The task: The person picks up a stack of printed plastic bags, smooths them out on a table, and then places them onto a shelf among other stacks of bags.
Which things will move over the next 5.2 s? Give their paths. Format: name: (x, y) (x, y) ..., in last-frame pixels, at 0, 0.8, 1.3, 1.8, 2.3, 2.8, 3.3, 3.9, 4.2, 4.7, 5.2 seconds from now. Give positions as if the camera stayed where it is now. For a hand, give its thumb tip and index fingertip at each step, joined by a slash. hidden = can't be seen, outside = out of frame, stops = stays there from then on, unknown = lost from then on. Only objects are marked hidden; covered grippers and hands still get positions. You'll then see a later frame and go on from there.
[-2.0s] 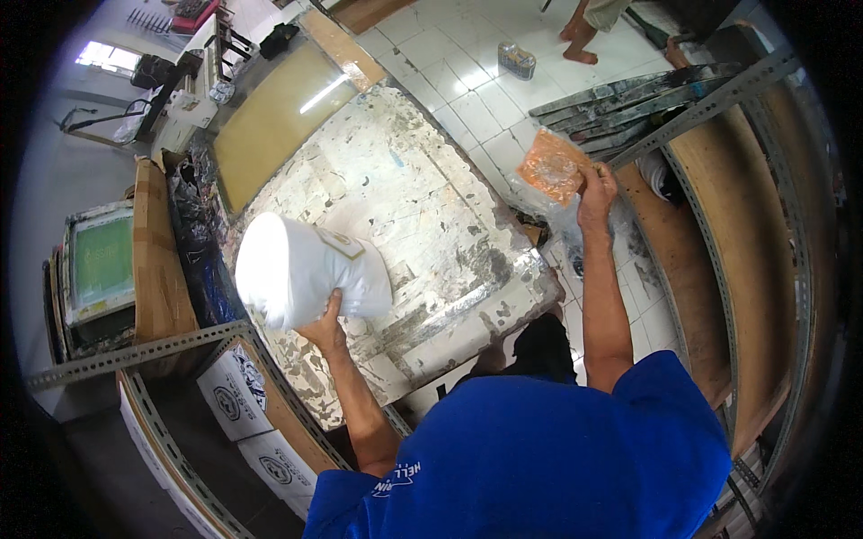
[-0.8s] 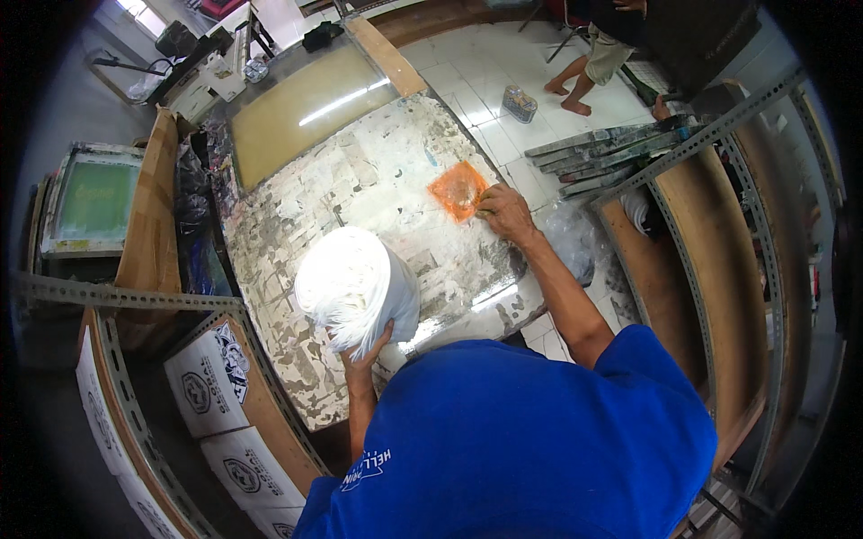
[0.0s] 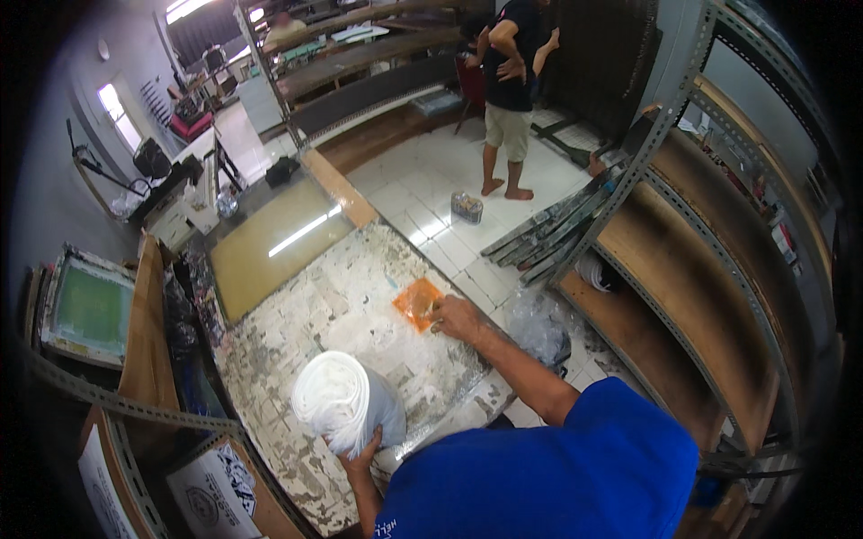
orange packet of rubber bands: (419, 303) (420, 302) (422, 304) (421, 301) (420, 309) (422, 312) (421, 314) (418, 313) (423, 307) (423, 309) (434, 318)
left hand: (380, 430)/(352, 416) (379, 429)/(334, 412) (382, 428)/(354, 411) (383, 430)/(352, 415) (383, 430)/(355, 412) (382, 428)/(363, 414) (382, 427)/(359, 412) (387, 450)/(367, 435) (387, 455)/(367, 440) (387, 454)/(368, 439) (381, 434)/(361, 418)
right hand: (436, 329)/(432, 320) (434, 325)/(433, 323) (424, 337)/(428, 323) (438, 323)/(430, 317) (439, 328)/(434, 324) (436, 339)/(436, 328) (443, 329)/(436, 319) (444, 320)/(443, 317) (445, 317)/(440, 315) (449, 307)/(445, 302) (454, 325)/(457, 326)

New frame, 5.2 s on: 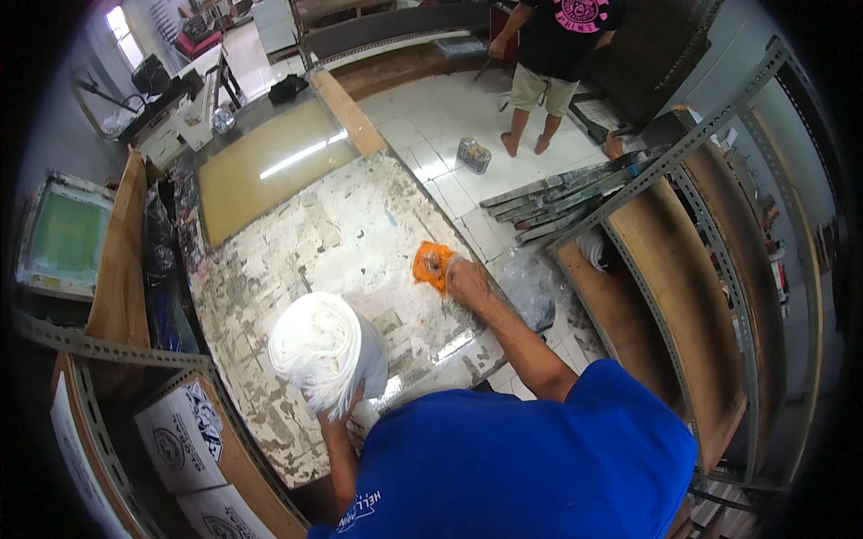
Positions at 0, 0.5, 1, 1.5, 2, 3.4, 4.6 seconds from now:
orange packet of rubber bands: (434, 265) (407, 242) (373, 208) (383, 236) stops
thin rubber band: hidden hidden hidden (414, 205) (427, 234) (363, 264) hidden
left hand: (358, 382)/(339, 364) (361, 381)/(337, 359) (360, 379)/(336, 360) (361, 380)/(335, 360) (358, 378)/(334, 358) (350, 382)/(321, 355) (351, 380)/(325, 347)
right hand: (450, 275)/(453, 277) (419, 251)/(421, 247) (383, 203)/(385, 199) (401, 223)/(406, 226) (433, 256)/(435, 260) (366, 272)/(365, 262) (286, 332)/(285, 332)

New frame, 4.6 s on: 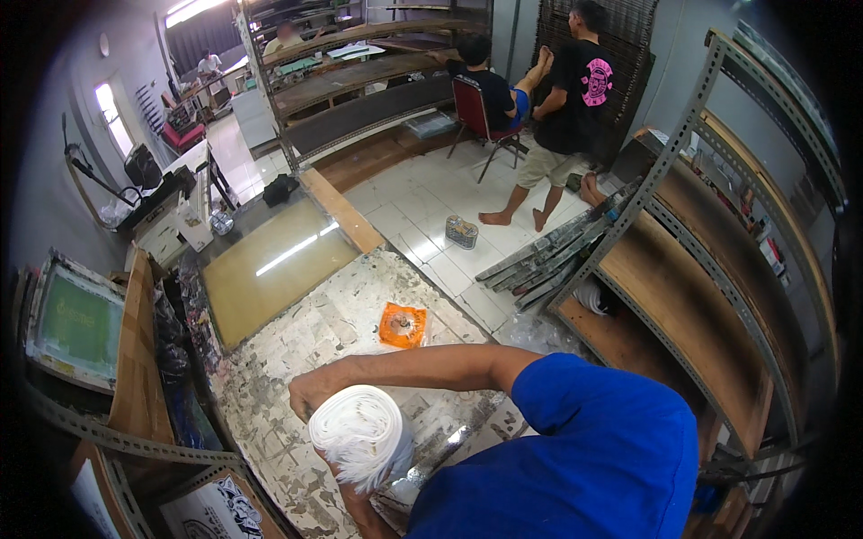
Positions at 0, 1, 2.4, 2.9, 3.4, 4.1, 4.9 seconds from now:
roll of white printed plastic bags: (361, 434) (385, 402) (387, 406) (390, 405) (389, 400) (377, 392) (373, 391)
thin rubber band: hidden (322, 413) (360, 400) (406, 421) (407, 434) (392, 435) (387, 417)
left hand: (388, 464)/(357, 437) (395, 448)/(330, 415) (394, 452)/(346, 428) (397, 449)/(348, 426) (393, 441)/(348, 419) (394, 431)/(345, 411) (383, 416)/(322, 396)
right hand: (321, 428)/(320, 427) (332, 410)/(307, 413) (400, 404)/(391, 363) (460, 422)/(432, 396) (466, 441)/(428, 422) (442, 479)/(408, 465) (416, 396)/(401, 341)

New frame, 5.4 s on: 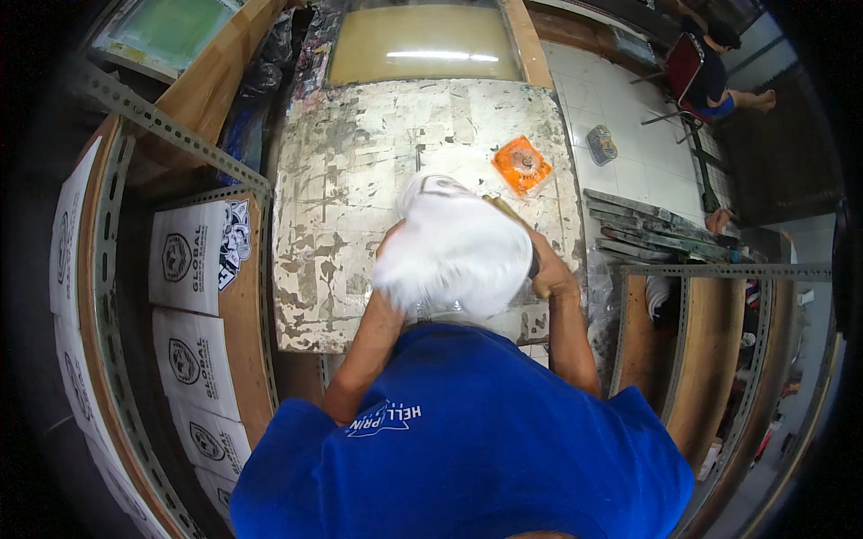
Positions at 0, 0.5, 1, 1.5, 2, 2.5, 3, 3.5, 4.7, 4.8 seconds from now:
roll of white printed plastic bags: (453, 251) (420, 180) (410, 151) (412, 163) (421, 166) (463, 174) (461, 175) (438, 177) (466, 172) (470, 172)
thin rubber band: hidden hidden hidden hidden (538, 229) (403, 138) (403, 154) (416, 201) (466, 186) (472, 189)
left hand: (393, 235)/(420, 229) (370, 216)/(365, 184) (465, 196)/(359, 167) (439, 189)/(373, 164) (443, 202)/(383, 171) (471, 220)/(389, 139) (469, 217)/(405, 168) (470, 208)/(406, 169) (467, 214)/(421, 169) (469, 215)/(423, 174)
right hand: (540, 300)/(493, 202) (432, 251)/(472, 155) (413, 215)/(475, 156) (527, 261)/(538, 242) (538, 226)/(538, 221) (405, 133)/(402, 125) (395, 121)/(407, 131) (465, 211)/(416, 209) (507, 160)/(545, 152) (520, 180)/(540, 165)

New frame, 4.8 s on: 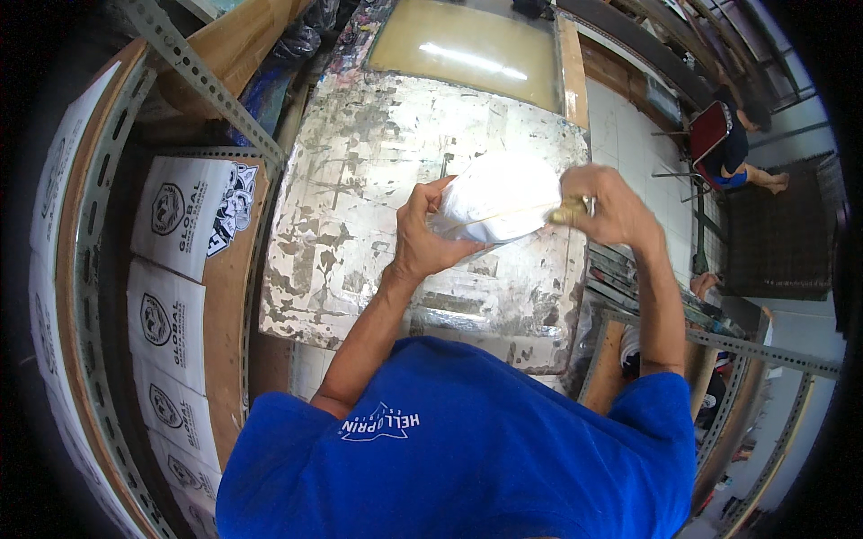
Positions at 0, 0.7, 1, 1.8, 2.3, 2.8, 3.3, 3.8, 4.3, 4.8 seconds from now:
roll of white printed plastic bags: (499, 199) (501, 204) (472, 191) (458, 189) (469, 185) (540, 343) (583, 484) (609, 505) (612, 479) (617, 474)
thin rubber band: (496, 217) (495, 244) hidden hidden hidden (542, 273) (542, 273) (542, 273) hidden hidden
left hand: (488, 242)/(451, 191) (482, 245)/(449, 190) (459, 243)/(424, 225) (450, 214)/(396, 165) (426, 197)/(415, 171) (516, 302)/(500, 275) (575, 482)/(584, 456) (593, 504)/(612, 484) (626, 480)/(626, 462) (585, 448)/(585, 429)
right hand: (550, 222)/(570, 210) (527, 271)/(541, 253) (627, 233)/(619, 232) (546, 380)/(561, 376) (453, 227)/(482, 162) (531, 319)/(525, 288) (582, 466)/(576, 448) (607, 504)/(604, 490) (625, 484)/(621, 476) (632, 475)/(635, 476)

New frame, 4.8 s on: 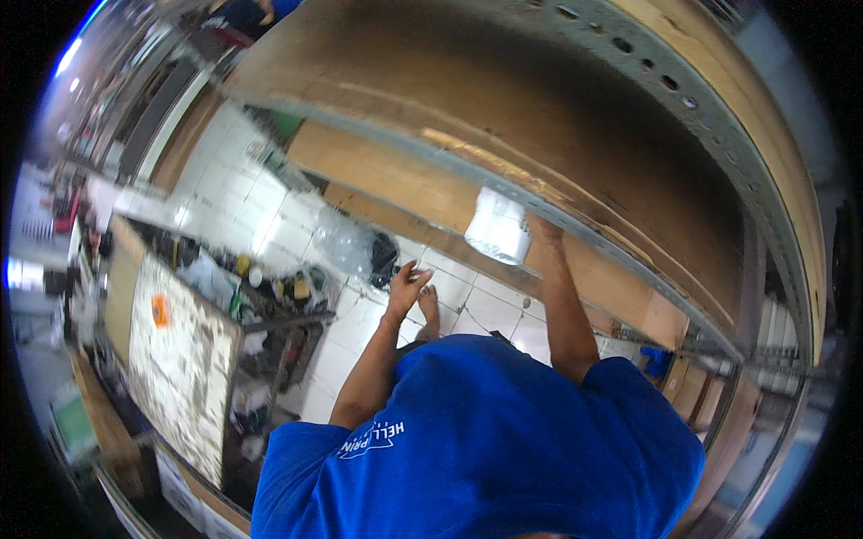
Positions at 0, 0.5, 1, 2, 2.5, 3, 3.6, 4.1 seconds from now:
roll of white printed plastic bags: (500, 226) (514, 200) (516, 203) (492, 218) hidden hidden hidden hidden
flat stack of white printed plastic bags: hidden hidden hidden (126, 519) (126, 519) (126, 519) (132, 505) (120, 482)
left hand: (429, 273)/(415, 262) (426, 461)/(436, 465) (423, 442)/(426, 442) (448, 464)/(457, 463) (422, 462)/(434, 455) (405, 486)/(413, 476) (365, 469)/(374, 463) (354, 456)/(359, 442)
right hand: (525, 194)/(538, 184) (512, 149)/(528, 137) (509, 153)/(519, 147) (374, 319)/(356, 312) (284, 389)/(270, 383) (194, 501)/(181, 503) (122, 520)/(129, 537) (117, 503)/(122, 516)

